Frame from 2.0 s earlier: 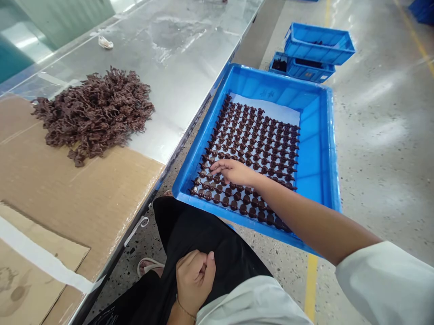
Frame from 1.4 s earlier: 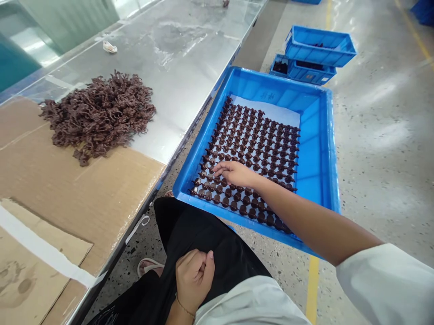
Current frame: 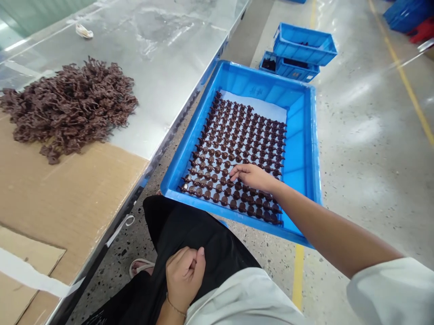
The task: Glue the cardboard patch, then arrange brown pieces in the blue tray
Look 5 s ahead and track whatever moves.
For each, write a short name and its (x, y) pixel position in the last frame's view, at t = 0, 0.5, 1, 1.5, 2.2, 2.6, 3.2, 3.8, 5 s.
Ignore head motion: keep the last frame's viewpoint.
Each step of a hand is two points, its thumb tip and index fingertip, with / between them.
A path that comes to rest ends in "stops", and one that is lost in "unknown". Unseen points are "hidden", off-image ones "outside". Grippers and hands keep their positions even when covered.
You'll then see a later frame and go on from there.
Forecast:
right hand: (240, 178)/(230, 177) (255, 180)/(246, 182) (264, 184)/(256, 185) (272, 188)/(263, 189) (288, 180)/(276, 183) (281, 182)/(269, 184) (272, 179)/(256, 180) (256, 174)/(239, 174) (220, 164)/(205, 161)

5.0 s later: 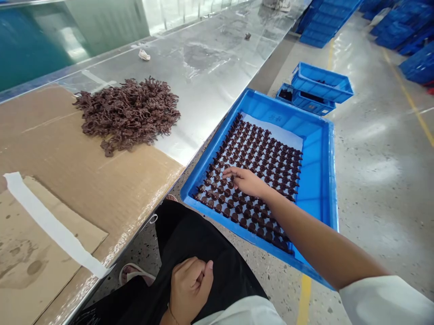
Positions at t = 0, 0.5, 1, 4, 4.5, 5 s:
right hand: (238, 180)/(223, 175) (233, 171)/(223, 166) (247, 176)/(236, 172) (297, 191)/(284, 187) (288, 191)/(273, 185) (271, 183)/(258, 177)

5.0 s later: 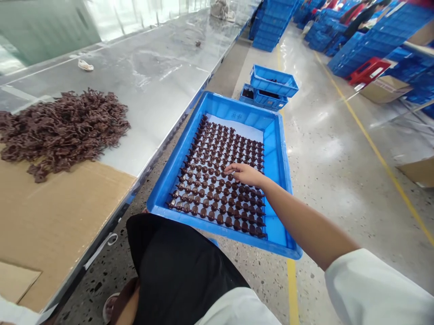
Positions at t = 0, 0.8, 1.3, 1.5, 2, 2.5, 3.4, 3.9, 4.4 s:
right hand: (236, 177)/(225, 173) (222, 172)/(209, 167) (210, 170)/(198, 164) (207, 165)/(195, 159) (208, 159)/(197, 153) (217, 159)/(208, 156) (243, 167)/(237, 168) (255, 170)/(249, 170) (261, 172)/(255, 171)

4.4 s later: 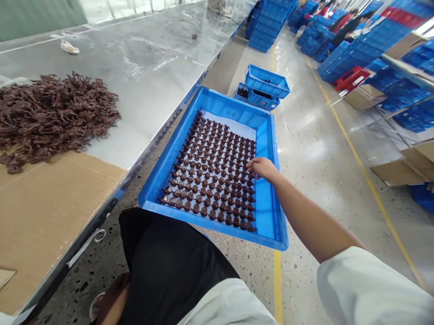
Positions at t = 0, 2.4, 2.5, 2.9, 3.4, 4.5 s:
right hand: (253, 169)/(248, 168) (199, 155)/(197, 156) (197, 155)/(195, 155) (190, 156)/(191, 156) (191, 156)/(190, 155) (204, 161)/(205, 160)

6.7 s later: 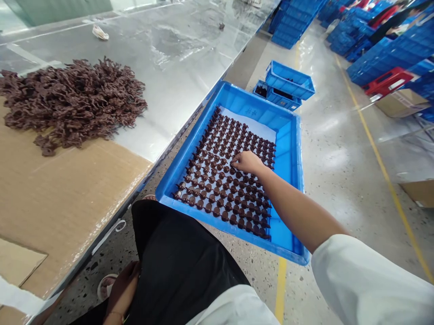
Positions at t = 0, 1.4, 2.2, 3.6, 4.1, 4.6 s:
small brown plastic piece: hidden hidden hidden (261, 164) (250, 167) (249, 171)
right hand: (234, 164)/(233, 164) (237, 166)/(235, 165) (238, 165)/(238, 163) (263, 165)/(260, 165) (251, 166)/(249, 164) (250, 172)/(248, 171)

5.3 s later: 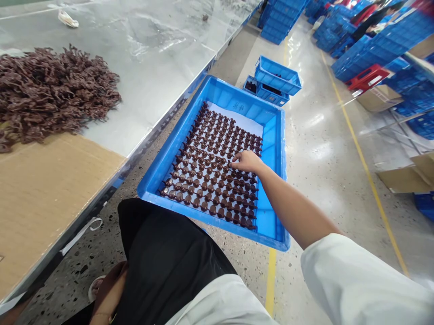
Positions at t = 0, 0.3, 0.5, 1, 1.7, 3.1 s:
right hand: (231, 164)/(233, 163) (233, 163)/(230, 162) (232, 164)/(229, 161) (232, 164)/(229, 162) (236, 166)/(235, 164) (229, 159)/(222, 158)

